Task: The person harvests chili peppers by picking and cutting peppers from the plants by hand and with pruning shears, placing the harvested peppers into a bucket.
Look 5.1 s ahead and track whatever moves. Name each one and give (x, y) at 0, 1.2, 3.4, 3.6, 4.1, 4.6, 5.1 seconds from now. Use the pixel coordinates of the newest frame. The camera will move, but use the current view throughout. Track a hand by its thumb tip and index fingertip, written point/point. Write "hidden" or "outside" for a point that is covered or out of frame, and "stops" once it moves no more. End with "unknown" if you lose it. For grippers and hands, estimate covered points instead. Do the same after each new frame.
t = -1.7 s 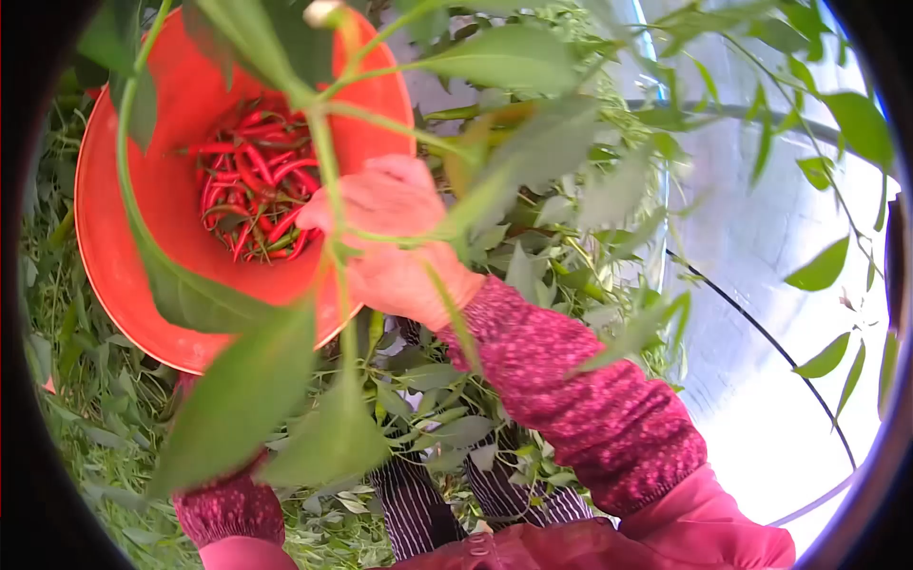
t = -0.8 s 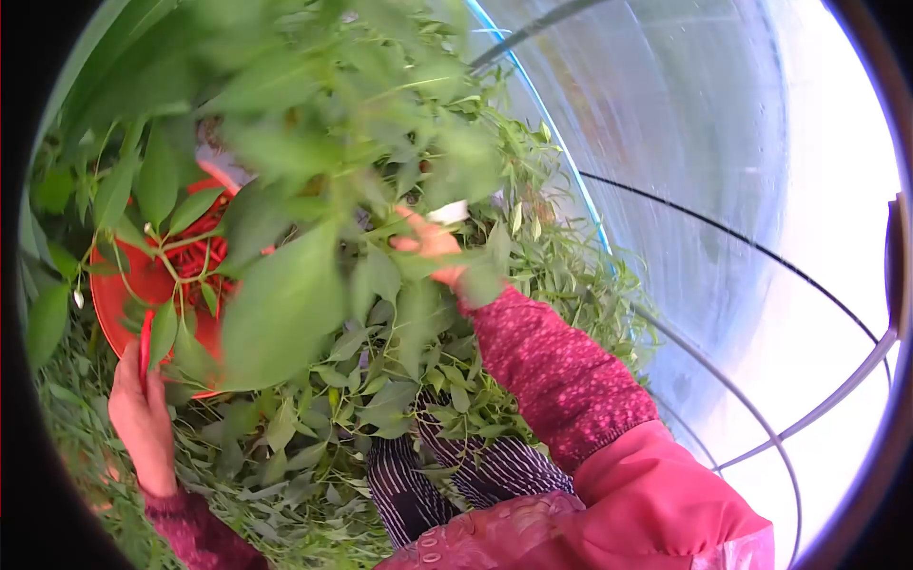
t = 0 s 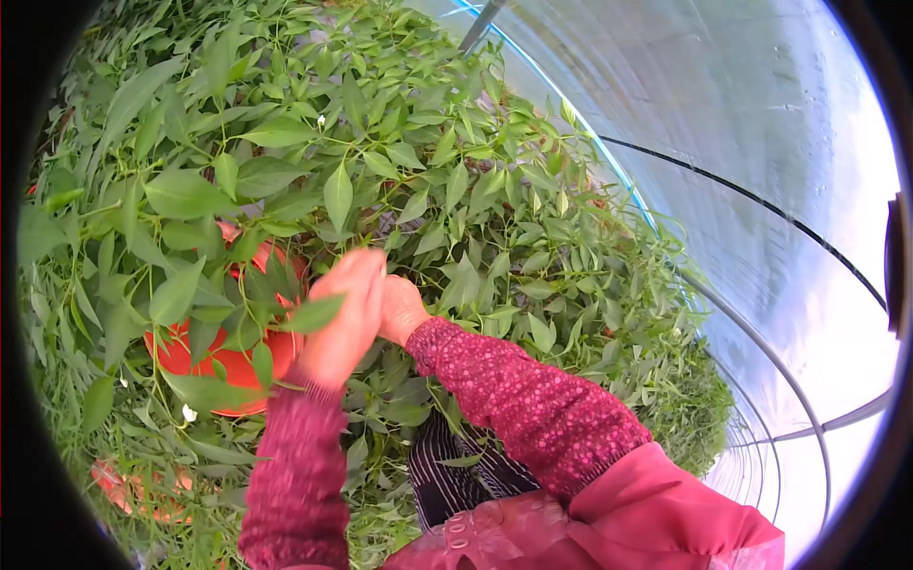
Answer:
orange plastic bucket: (228, 325) (228, 325) (269, 269) (265, 270) (271, 266) (265, 276) (262, 290)
left hand: (375, 275)/(378, 261) (396, 232)/(401, 227) (187, 385)/(179, 380) (167, 359)/(172, 364) (160, 391)/(162, 386) (169, 402)/(164, 394) (187, 438)/(176, 436)
right hand: (361, 297)/(363, 278) (426, 215)/(431, 207) (265, 200)/(256, 192) (263, 192)/(249, 185) (274, 192)/(266, 181) (258, 212)/(250, 183) (267, 232)/(251, 192)

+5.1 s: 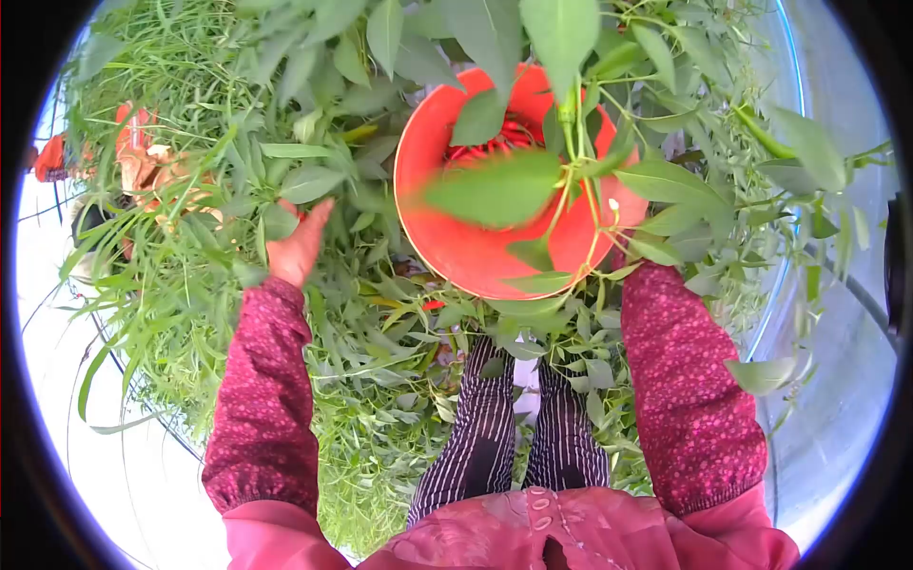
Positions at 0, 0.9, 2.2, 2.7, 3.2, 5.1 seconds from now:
orange plastic bucket: (511, 182) (522, 214) (544, 219) (550, 222) (549, 222) (547, 199)
left hand: (318, 210)/(300, 193) (415, 48)/(420, 45) (369, 73)/(395, 65) (424, 50)/(436, 48) (391, 58)/(402, 41) (308, 201)/(317, 170)
right hand: (603, 172)/(627, 140) (612, 215)/(633, 185) (629, 203)/(646, 177) (630, 212)/(646, 186) (632, 212)/(647, 187) (386, 133)/(386, 121)

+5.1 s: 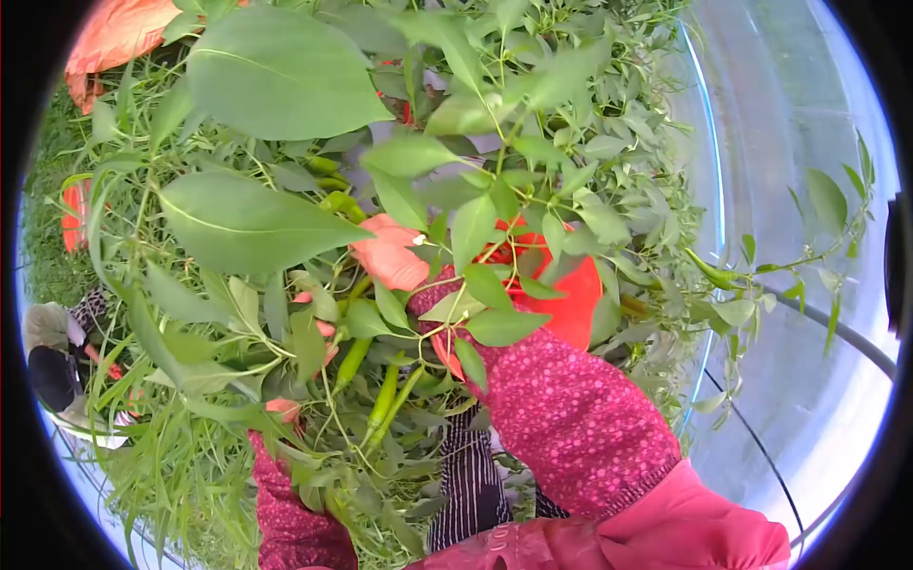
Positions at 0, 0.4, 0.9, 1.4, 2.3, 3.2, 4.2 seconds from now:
orange plastic bucket: (525, 292) (525, 292) (525, 292) (525, 292) (529, 272) outside outside
left hand: (315, 329)/(311, 296) (306, 342)/(320, 309) (291, 339)/(313, 308) (390, 354)/(392, 345) (424, 285)/(428, 256) outside outside
right hand: (364, 253)/(363, 242) (404, 286)/(408, 283) (620, 94)/(632, 68) (671, 182)/(683, 151) (656, 192)/(660, 167) (647, 222)/(647, 200) (613, 257)/(606, 250)

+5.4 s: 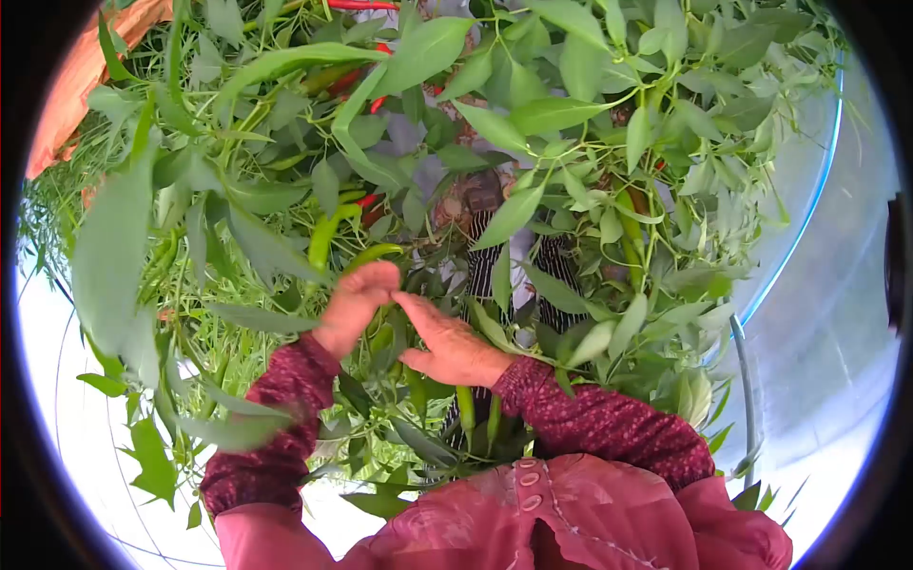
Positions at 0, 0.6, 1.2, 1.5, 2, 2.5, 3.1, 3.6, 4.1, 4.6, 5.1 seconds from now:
bunch of red chili peppers: hidden hidden hidden (347, 199) (340, 195) (488, 186) (512, 186) (488, 184) (464, 210) (489, 253) (488, 257)
curved red chili pepper: (379, 85) (379, 85) (379, 85) (379, 85) (392, 80) (405, 75) (419, 70) (436, 118) hidden hidden hidden
left hand: (388, 292)/(396, 275) (367, 219)/(361, 211) (357, 201)/(349, 190) (354, 198)/(350, 191) (343, 215)/(341, 214) (386, 56)/(394, 49) (415, 34)/(421, 35) (404, 148)/(395, 141) outside outside outside
right hand: (407, 348)/(398, 303) (371, 381)/(359, 350) (403, 347)/(394, 313) (413, 278)/(410, 255) (422, 240)/(417, 230) (490, 170)/(483, 166) (502, 193)/(490, 181) (478, 173)/(469, 166) (465, 219)/(451, 208) (479, 243)/(468, 239) (478, 252)/(472, 247)

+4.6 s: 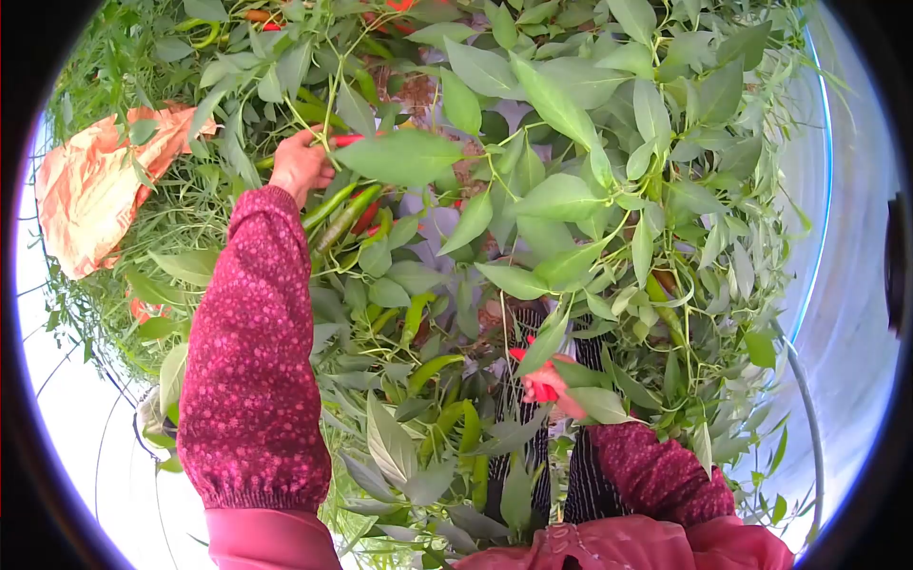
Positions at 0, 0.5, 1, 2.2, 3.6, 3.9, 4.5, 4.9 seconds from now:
bunch of red chili peppers: (536, 373) (536, 374) (520, 374) (558, 320) (639, 385) (616, 388) (598, 400) (573, 354)
long red chili pepper: (347, 141) (342, 150) hidden hidden hidden (462, 237) (539, 343) hidden
left hand: (329, 147)/(328, 132) (319, 156)/(327, 135) (291, 141)/(291, 134) (372, 272)/(363, 274) (465, 214)/(459, 207) (462, 255)/(451, 242) (525, 382)/(517, 347) (538, 390)/(537, 361)
right hand: (526, 369)/(514, 364) (527, 373)/(519, 367) (518, 378)/(512, 377) (536, 334)/(534, 293) (634, 391)/(630, 369) (607, 399)/(607, 381) (587, 441)/(590, 361) (560, 363)/(570, 314)

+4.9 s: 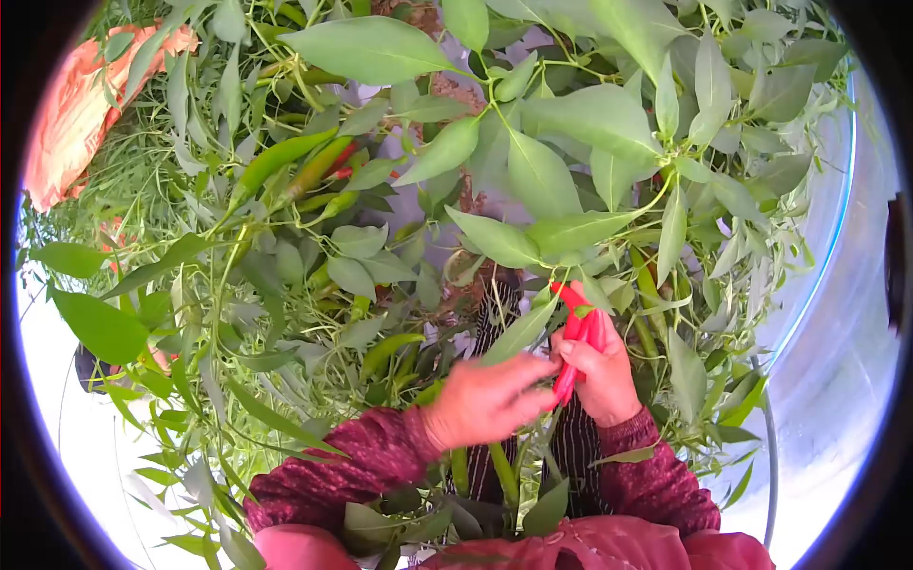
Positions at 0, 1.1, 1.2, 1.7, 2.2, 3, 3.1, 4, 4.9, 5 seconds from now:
bunch of red chili peppers: (578, 339) (579, 340) (584, 352) (547, 434) (244, 262) (269, 260) (269, 263) (262, 249) (275, 193) (256, 138)
slender red chili pepper: hidden hidden hidden hidden hidden hidden hidden (277, 119) (157, 163) (102, 150)
left hand: (530, 380)/(537, 343) (324, 199)/(323, 194) (305, 219)/(315, 208) (345, 409)/(333, 368) (38, 314)/(43, 298) (261, 169)/(266, 166) (254, 150)/(259, 149) (259, 151)/(262, 144) (149, 202)/(149, 210) (93, 187)/(102, 195)
right hand: (563, 348)/(579, 289) (572, 341)/(579, 291) (581, 351)/(589, 297) (541, 452)/(538, 334) (264, 270)/(251, 244) (290, 288)/(254, 236) (291, 288)/(254, 236) (274, 284)/(255, 226) (283, 248)/(282, 147) (231, 175)/(277, 53)

